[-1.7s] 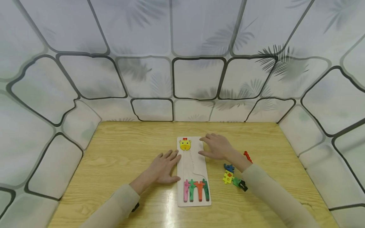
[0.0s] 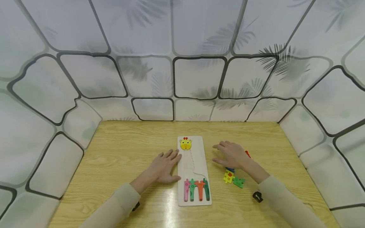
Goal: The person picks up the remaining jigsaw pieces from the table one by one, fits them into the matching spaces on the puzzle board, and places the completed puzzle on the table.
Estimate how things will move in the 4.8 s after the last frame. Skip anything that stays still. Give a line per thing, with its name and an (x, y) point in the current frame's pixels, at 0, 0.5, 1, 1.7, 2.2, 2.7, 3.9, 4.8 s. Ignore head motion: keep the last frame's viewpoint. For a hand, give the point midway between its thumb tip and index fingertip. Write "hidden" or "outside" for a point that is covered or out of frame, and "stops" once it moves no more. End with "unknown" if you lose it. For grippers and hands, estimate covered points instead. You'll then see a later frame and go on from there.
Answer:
small blue jigsaw piece: hidden hidden (239, 162) (239, 162) (239, 162) (239, 162) (239, 161) (235, 156)
right hand: (213, 154) (220, 153) (225, 155) (233, 159) (238, 161) (238, 162) (237, 161) (232, 157)

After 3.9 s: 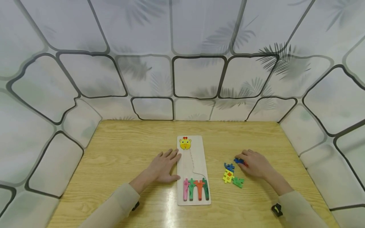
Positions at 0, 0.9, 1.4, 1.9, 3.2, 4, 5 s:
small blue jigsaw piece: (239, 161) (234, 155) (233, 153) (234, 154) (234, 155) (234, 155) (229, 155)
right hand: (237, 161) (232, 156) (230, 154) (231, 155) (234, 156) (234, 155) (228, 155)

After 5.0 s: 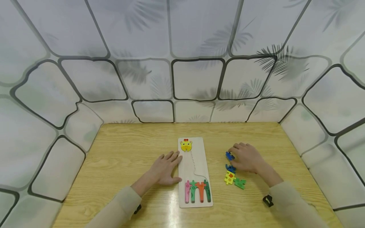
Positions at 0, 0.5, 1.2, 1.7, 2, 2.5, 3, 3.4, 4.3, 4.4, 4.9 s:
small blue jigsaw piece: (230, 156) (225, 156) (217, 157) (213, 158) (210, 157) (204, 157) (199, 160) (196, 159) (192, 157) stops
right hand: (229, 156) (225, 157) (217, 158) (213, 158) (210, 158) (203, 158) (198, 160) (196, 160) (192, 157) stops

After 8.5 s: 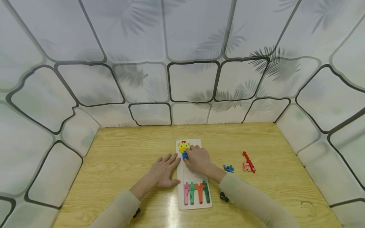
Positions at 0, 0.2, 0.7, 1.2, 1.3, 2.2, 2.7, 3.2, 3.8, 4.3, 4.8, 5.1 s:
right hand: (186, 157) (186, 157) (189, 157) (193, 160) (193, 161) (200, 165) (208, 166) (215, 165) (226, 165) (234, 164) (239, 164) (241, 165)

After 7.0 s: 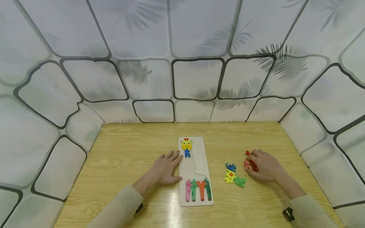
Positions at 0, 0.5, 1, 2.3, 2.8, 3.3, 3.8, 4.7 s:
small pink jigsaw piece: (248, 165) (245, 164) (241, 164) (230, 167) (223, 165) (217, 163) (213, 164) (206, 164)
right hand: (246, 164) (243, 164) (240, 164) (228, 166) (221, 165) (215, 164) (211, 165) (204, 164)

